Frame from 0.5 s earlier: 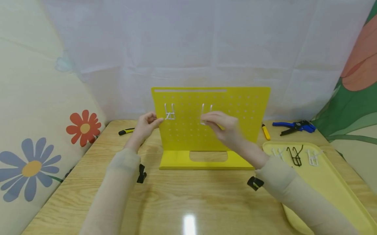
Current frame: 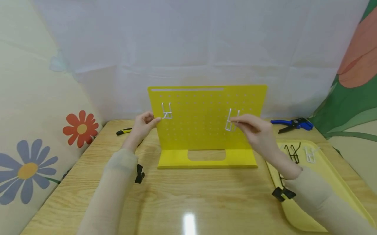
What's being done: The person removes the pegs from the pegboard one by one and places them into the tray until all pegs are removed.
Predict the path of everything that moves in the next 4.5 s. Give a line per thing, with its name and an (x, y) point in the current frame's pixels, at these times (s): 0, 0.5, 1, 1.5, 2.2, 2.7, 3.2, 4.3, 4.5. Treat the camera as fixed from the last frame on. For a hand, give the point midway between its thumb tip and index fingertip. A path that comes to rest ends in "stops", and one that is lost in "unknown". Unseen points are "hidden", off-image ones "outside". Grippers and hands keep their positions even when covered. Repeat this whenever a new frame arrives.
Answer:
white wire peg hook: (233, 121) (264, 129) (290, 146) (300, 166) (298, 174) stops
right hand: (221, 123) (258, 130) (284, 141) (289, 158) (286, 165) (288, 158) (282, 139) (213, 127) (203, 125)

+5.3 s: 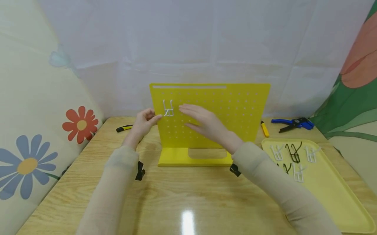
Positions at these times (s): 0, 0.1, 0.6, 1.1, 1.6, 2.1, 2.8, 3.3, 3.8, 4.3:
white wire peg hook: (168, 108) (168, 108) (168, 108) (168, 108) (168, 107) (169, 107) (165, 111) (184, 111) (218, 116) (270, 126)
right hand: (171, 118) (168, 117) (155, 116) (152, 116) (152, 115) (154, 115) (151, 121) (168, 120) (205, 120) (255, 126)

